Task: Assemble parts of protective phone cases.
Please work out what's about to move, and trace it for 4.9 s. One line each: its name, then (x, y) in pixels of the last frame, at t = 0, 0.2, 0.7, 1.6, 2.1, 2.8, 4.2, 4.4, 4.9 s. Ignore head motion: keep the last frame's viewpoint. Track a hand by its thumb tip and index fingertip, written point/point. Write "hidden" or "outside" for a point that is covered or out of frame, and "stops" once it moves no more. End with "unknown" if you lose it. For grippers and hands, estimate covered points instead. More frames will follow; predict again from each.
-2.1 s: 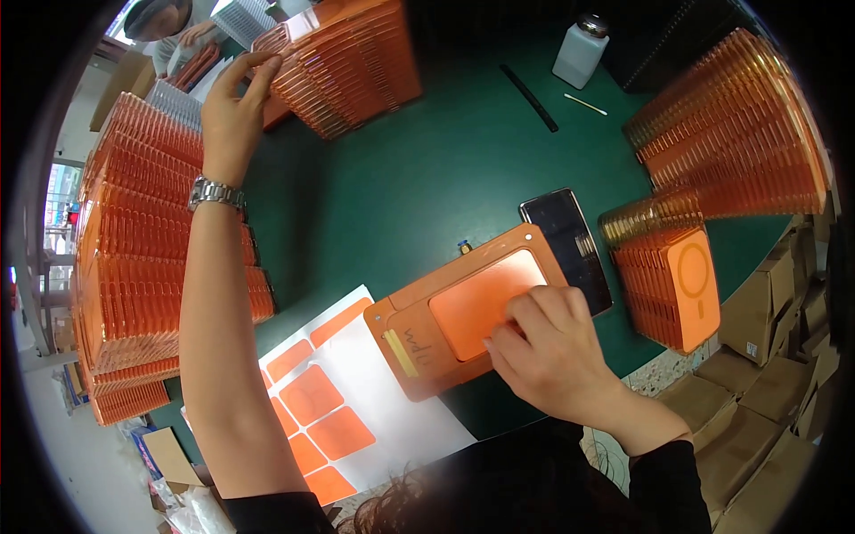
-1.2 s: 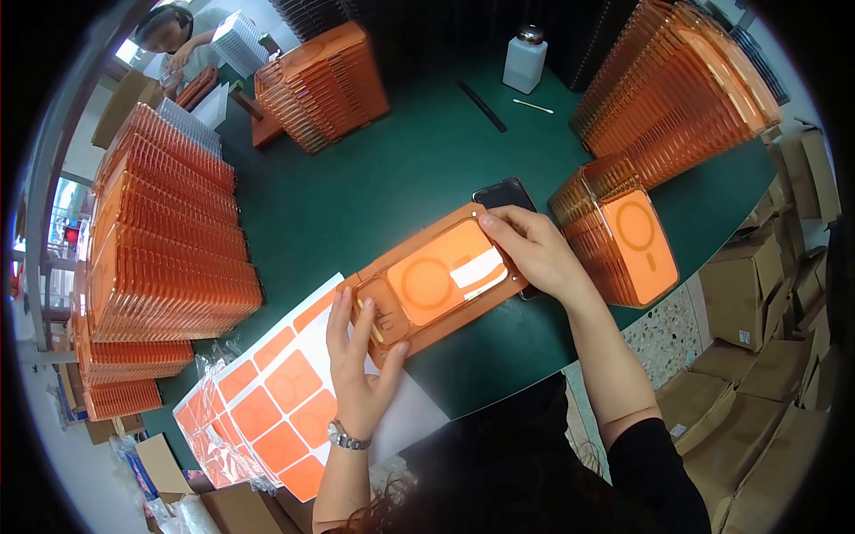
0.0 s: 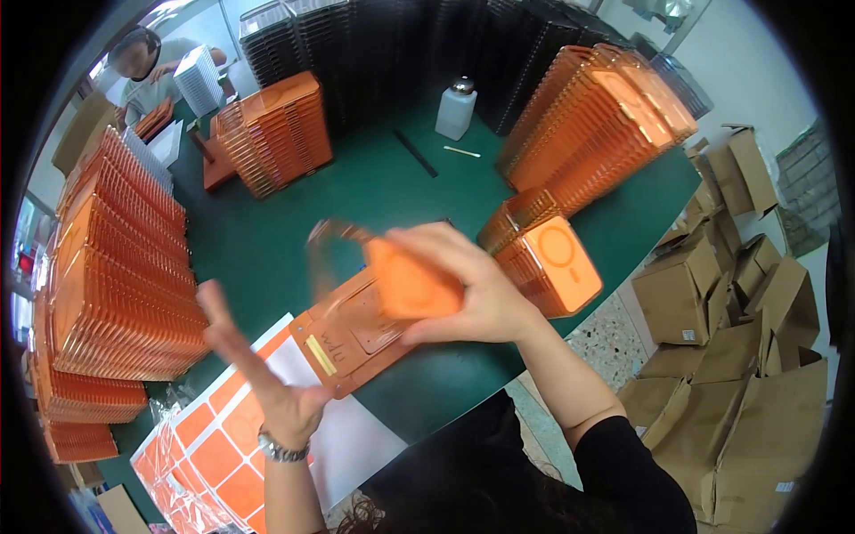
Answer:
clear orange phone case: (387, 274) (560, 255) (586, 277) (573, 232) (560, 247) stops
clear orange phone case: (267, 100) (267, 100) (267, 100) hidden hidden hidden hidden (261, 97) (367, 309)
orange adhesive insert: (412, 280) (559, 285) (583, 314) (583, 244) (568, 259) stops
orange adhesive insert: hidden hidden hidden (264, 512) (275, 523) (278, 520) (384, 307) stops
orange adhesive insert: (281, 455) (281, 455) (281, 455) (287, 440) (282, 451) stops
orange adhesive insert: (216, 457) (216, 457) (216, 457) (217, 439) (220, 451) stops
orange adhesive insert: (246, 422) (246, 422) (246, 422) (258, 404) (254, 413) stops
left hand: (339, 392)/(213, 310) (287, 431)/(178, 378) (245, 456)/(193, 443) (250, 454)/(227, 437) outside/(331, 530) (226, 441)/(235, 421) (234, 138)/(225, 128) (217, 139)/(215, 137) (340, 380)/(332, 376)
right hand: (407, 341)/(392, 232) (655, 252)/(496, 225) (683, 286)/(521, 248) (558, 246)/(577, 207) (317, 517)/(293, 509) (282, 501)/(273, 495) (409, 338)/(410, 326) (389, 329)/(400, 327) (441, 258)/(437, 254)

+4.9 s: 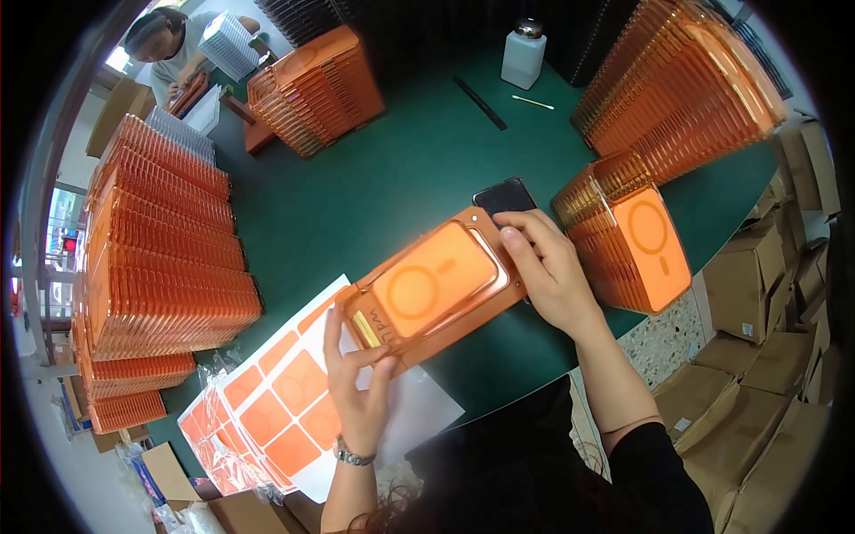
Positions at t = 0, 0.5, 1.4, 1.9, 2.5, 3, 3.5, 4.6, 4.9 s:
clear orange phone case: (422, 286) (436, 290) (427, 295) (638, 215) (652, 234) stops
clear orange phone case: (305, 59) (305, 59) (305, 59) (305, 59) (305, 59) (305, 59) (305, 59) (298, 60) (282, 85)
orange adhesive insert: (441, 284) (451, 280) (448, 287) (645, 224) (659, 249) stops
orange adhesive insert: (321, 422) (321, 422) (321, 422) (321, 422) (324, 424) (322, 431) (439, 310) (447, 286) (441, 282)
left hand: (391, 357)/(382, 353) (385, 348)/(335, 309) (419, 350)/(332, 279) (376, 429)/(338, 401) (303, 433)/(282, 410) (271, 420)/(273, 385) (275, 383)/(269, 356) (267, 95)/(259, 89) (236, 172)/(234, 161)
right hand: (510, 232)/(505, 224) (485, 238)/(483, 235) (465, 338)/(428, 240) (618, 241)/(669, 209) (341, 422)/(332, 414) (319, 417)/(316, 412) (485, 349)/(465, 345) (450, 332)/(461, 323) (438, 320)/(450, 324)

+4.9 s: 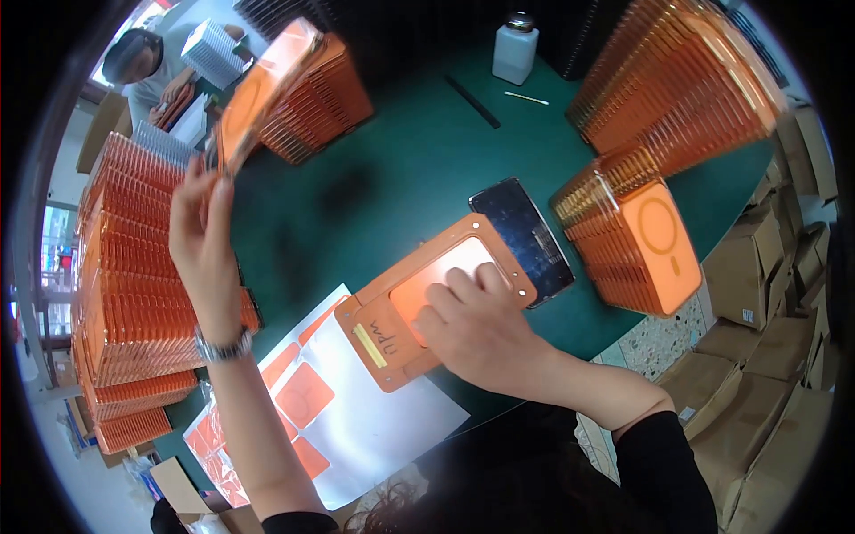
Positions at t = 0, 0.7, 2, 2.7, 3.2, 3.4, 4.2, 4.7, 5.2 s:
clear orange phone case: (265, 93) (438, 295) (419, 294) (666, 293) (714, 295) (677, 199) (662, 230) stops
orange adhesive insert: (441, 290) (451, 288) (446, 293) (661, 346) (713, 343) (688, 216) (669, 247) stops
orange adhesive insert: (270, 433) (270, 433) (270, 433) (270, 433) (270, 433) (270, 433) (273, 447) stops
white sticker backing sheet: (355, 411) (355, 411) (355, 411) (355, 411) (355, 411) (355, 411) (349, 423) (345, 427) (343, 429)
left hand: (222, 188)/(220, 176) (410, 362)/(399, 342) (403, 374)/(275, 303) (306, 468)/(258, 474) (318, 468)/(273, 470) (310, 472)/(266, 477) (326, 498)/(322, 484) (329, 498)/(321, 491) (329, 498)/(325, 499)
right hand: (439, 328)/(451, 333) (504, 249)/(499, 233) (446, 357)/(414, 247) (774, 338)/(586, 251) (760, 426)/(674, 201) (645, 229)/(703, 159) (369, 483)/(342, 479) (332, 491)/(313, 491) (318, 498)/(308, 494)

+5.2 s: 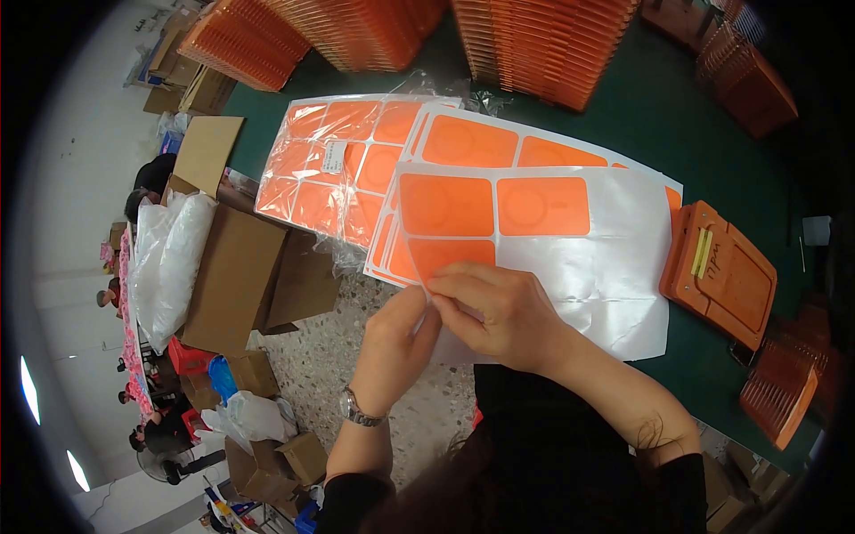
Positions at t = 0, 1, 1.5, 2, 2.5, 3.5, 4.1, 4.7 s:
clear orange phone case: (772, 74) (772, 74) (772, 74) (766, 68) (788, 134) (717, 276) (731, 281) (812, 383)
orange adhesive insert: (450, 260) (744, 282) (716, 288) (743, 280) (744, 291) (724, 282) (739, 287) (810, 390)
orange adhesive insert: (446, 206) (462, 188) stops
white sticker backing sheet: (532, 264) (561, 260) stops
left hand: (437, 309)/(430, 306) (406, 254)/(380, 210) (513, 199)/(509, 140) (726, 48)/(724, 34) (736, 95)/(725, 95) (676, 271)/(668, 196) (677, 298)/(723, 223) (577, 178)/(517, 78)
right hand: (444, 301)/(440, 286) (761, 235)/(764, 240) (728, 257)/(731, 253) (765, 299)/(775, 288) (766, 331)/(771, 324) (761, 280)/(744, 280) (729, 328)/(775, 270) unknown

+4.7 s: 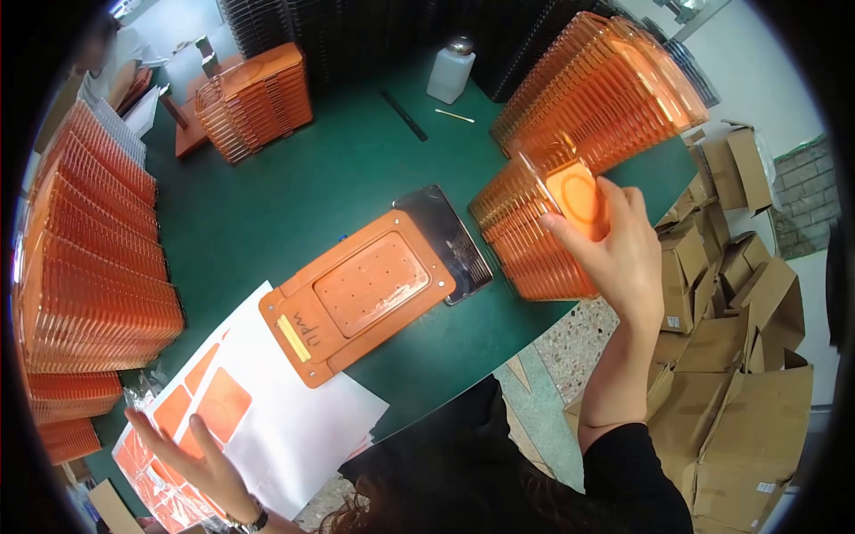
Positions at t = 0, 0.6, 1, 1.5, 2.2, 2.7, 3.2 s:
clear orange phone case: (572, 194) (586, 228) stops
orange adhesive insert: (578, 200) (592, 239) stops
orange adhesive insert: (184, 454) (207, 445) (212, 458) (211, 473) (201, 484) (306, 293) (358, 299)
orange adhesive insert: (222, 405) (246, 384) (249, 397) (245, 415) (239, 427) (231, 414) (231, 414)
white sticker backing sheet: (274, 421) (287, 415) (290, 425) (282, 444) (284, 456) (278, 426) (278, 426)
left hand: (193, 417)/(128, 413) (242, 484)/(203, 490) (233, 496)/(221, 500) (230, 503)/(234, 495) (241, 502)/(243, 512) (203, 502)/(179, 493) (194, 272)/(175, 243)
right hand: (551, 219)/(605, 181) (380, 411)/(335, 359) (314, 482)/(273, 472) (252, 493)/(228, 491) (231, 489)/(220, 484) (282, 246)/(284, 238) (340, 271)/(347, 263)

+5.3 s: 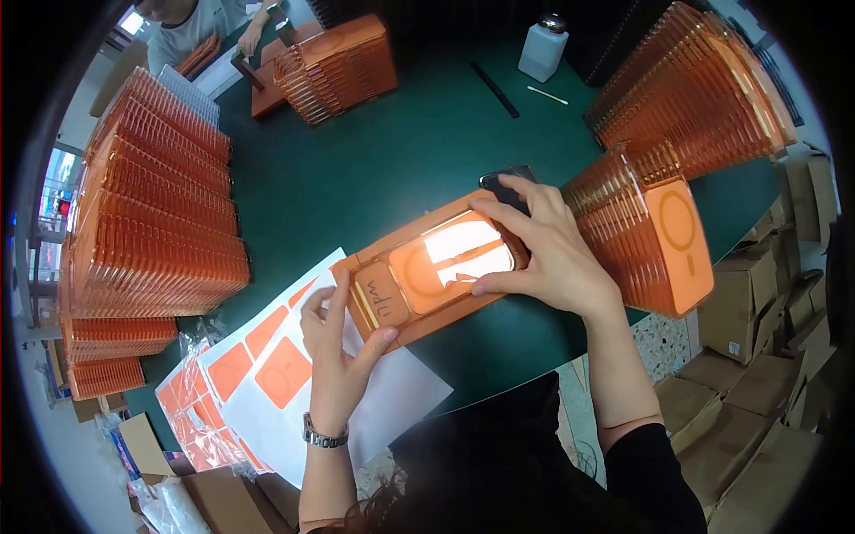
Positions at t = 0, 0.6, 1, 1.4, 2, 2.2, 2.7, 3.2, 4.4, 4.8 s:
clear orange phone case: (434, 267) (590, 154) (672, 208) (686, 229) stops
orange adhesive insert: (452, 260) (619, 190) (678, 217) (691, 244) stops
orange adhesive insert: (283, 371) (283, 371) (283, 371) (304, 366) (306, 370) (307, 373) (295, 380) (292, 376) (439, 273) (420, 280)
white sticker backing sheet: (331, 394) (331, 394) (331, 394) (321, 404) (327, 412) (327, 412) (329, 410) (331, 402) (349, 393) (349, 393)
left hand: (396, 334)/(341, 271) (324, 372)/(193, 290) (267, 398)/(228, 374) (328, 413)/(266, 401) (302, 415)/(258, 395) (300, 417)/(258, 394) (304, 409)/(278, 387) (298, 403)/(278, 390) (288, 337)/(265, 303) (293, 132)/(274, 102)
right hand: (483, 284)/(485, 203) (552, 240)/(641, 121) (643, 229)/(698, 200) (383, 410)/(354, 392) (287, 388)/(271, 388) (291, 388)/(273, 389) (314, 402)/(298, 394) (315, 403)/(306, 399) (423, 234)/(429, 230) (424, 263)/(428, 256)

